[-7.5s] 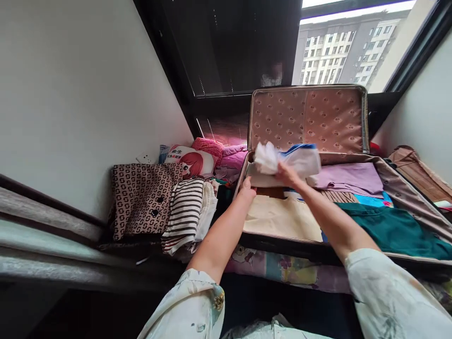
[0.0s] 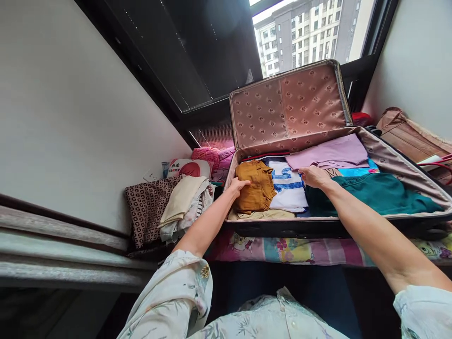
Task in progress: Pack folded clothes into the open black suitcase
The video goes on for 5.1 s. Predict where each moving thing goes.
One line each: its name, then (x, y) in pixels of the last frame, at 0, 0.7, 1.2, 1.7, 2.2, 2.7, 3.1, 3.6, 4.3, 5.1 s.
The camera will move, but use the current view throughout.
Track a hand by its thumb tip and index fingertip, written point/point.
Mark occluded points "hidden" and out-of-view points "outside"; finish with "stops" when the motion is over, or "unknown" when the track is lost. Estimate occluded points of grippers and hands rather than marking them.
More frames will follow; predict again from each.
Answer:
mustard folded garment: (255, 186) (198, 163) (211, 204) (210, 195) stops
white jersey with blue lettering: (287, 186) (287, 186) (287, 186) (287, 186) (277, 181) (326, 144) (323, 153) (328, 153) (283, 186) (288, 163)
lilac folded garment: (331, 153) (331, 153) (331, 153) (331, 153) (331, 153) (331, 153) (331, 153) (347, 155) (334, 145) (316, 131)
dark green folded garment: (381, 195) (381, 195) (381, 195) (381, 195) (381, 195) (381, 195) (381, 195) (381, 195) (381, 195) (347, 196)
left hand: (255, 181)/(246, 177) (193, 166)/(196, 165) (214, 209)/(201, 193) (262, 181)/(259, 178) (277, 169)/(274, 166) (320, 160)/(320, 149) (302, 171)/(315, 156) unknown
right hand: (304, 175)/(299, 173) (306, 176)/(305, 177) (307, 176)/(306, 177) (306, 173)/(309, 173) (310, 168)/(308, 167) (305, 175)/(300, 176) (299, 182)/(294, 184) (314, 167)/(310, 166) (303, 176)/(309, 168) (324, 146)/(321, 134)

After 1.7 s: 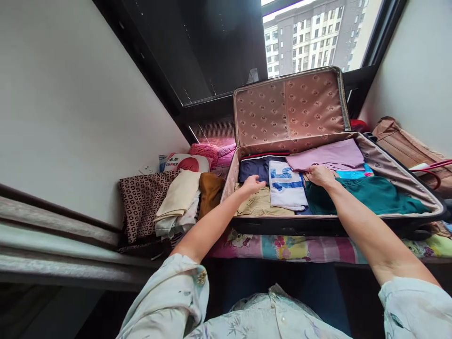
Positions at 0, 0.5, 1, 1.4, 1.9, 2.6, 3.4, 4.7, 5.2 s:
white jersey with blue lettering: (287, 185) (279, 180) (326, 147) (322, 155) (329, 155) (283, 186) (292, 162) (352, 184) (242, 160)
lilac folded garment: (328, 156) (328, 156) (328, 156) (328, 156) (346, 158) (336, 148) (322, 134) (402, 164) (277, 117)
dark green folded garment: (371, 196) (371, 196) (371, 196) (371, 196) (371, 196) (371, 196) (348, 197) hidden (200, 159)
left hand: (263, 179)/(260, 177) (279, 168)/(276, 166) (320, 162)/(320, 152) (301, 172)/(314, 158) unknown
right hand: (306, 173)/(308, 174) (311, 169)/(308, 168) (306, 175)/(300, 176) (300, 182)/(295, 183) (315, 168)/(310, 167) (303, 176)/(309, 169) (326, 147)/(324, 136) (387, 181)/(390, 165) (266, 143)/(271, 127)

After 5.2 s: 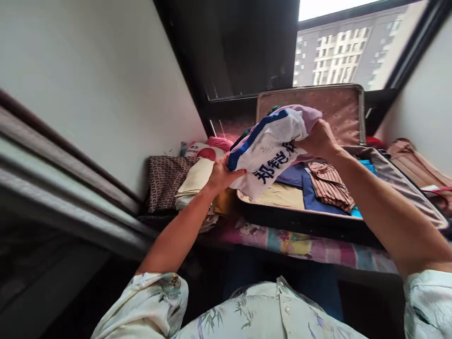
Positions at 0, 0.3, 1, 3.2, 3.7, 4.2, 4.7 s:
white jersey with blue lettering: (270, 151) (221, 174) (228, 194) stops
lilac folded garment: (308, 118) (237, 169) (225, 168) (218, 209) (218, 209) (218, 209) hidden
dark green folded garment: (239, 143) (227, 164) (213, 187) (212, 196) (212, 196) (212, 196) hidden
brown striped garment: (330, 186) (330, 186) (330, 186) (364, 176) (361, 173) (360, 169) (275, 147)
turquoise floral garment: (367, 169) (367, 169) (367, 169) (346, 189) (353, 190) (346, 191) (287, 165)
left hand: (245, 172)/(240, 159) (215, 192)/(211, 186) (229, 206)/(225, 199) (288, 195)/(293, 197) (287, 195)/(291, 197) (301, 195)/(304, 165) (251, 157)/(259, 148)
right hand: (291, 140)/(297, 128) (231, 157)/(229, 146) (234, 176)/(232, 172) (381, 191)/(381, 193) (350, 190)/(357, 183) (351, 182)/(341, 178) (296, 156)/(282, 146)

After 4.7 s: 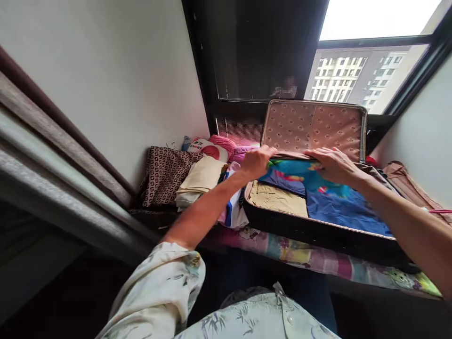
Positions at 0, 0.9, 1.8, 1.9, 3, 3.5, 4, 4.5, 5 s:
brown striped garment: (293, 154) (205, 182) stops
turquoise floral garment: (300, 173) (214, 200) stops
navy garment with red and white stripe: (282, 183) (282, 183) (286, 174) (286, 173) (288, 169) (330, 144) (346, 207) (343, 216) (345, 212)
dark blue folded garment: (343, 209) (343, 209) (343, 209) (343, 209) (343, 209) (343, 209) (343, 209) (343, 209) (367, 217)
left hand: (269, 161)/(277, 153) (246, 201)/(251, 192) unknown

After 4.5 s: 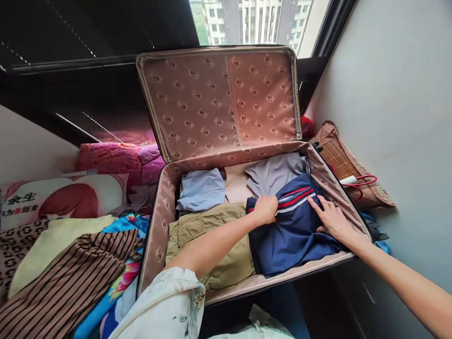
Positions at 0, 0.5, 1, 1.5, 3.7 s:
navy garment with red and white stripe: (290, 217) (296, 216) (301, 219) (290, 166) (208, 224)
dark blue folded garment: (297, 252) (309, 248) (304, 249) (292, 198) (220, 267)
left hand: (275, 219)/(275, 204) (287, 232)/(288, 225) (274, 231)/(281, 218) (270, 181)/(270, 164) (200, 239)/(201, 216)
right hand: (319, 226)/(307, 199) (312, 215)/(302, 187) (318, 221)/(313, 215) (302, 178)/(304, 161) (240, 232)/(243, 223)

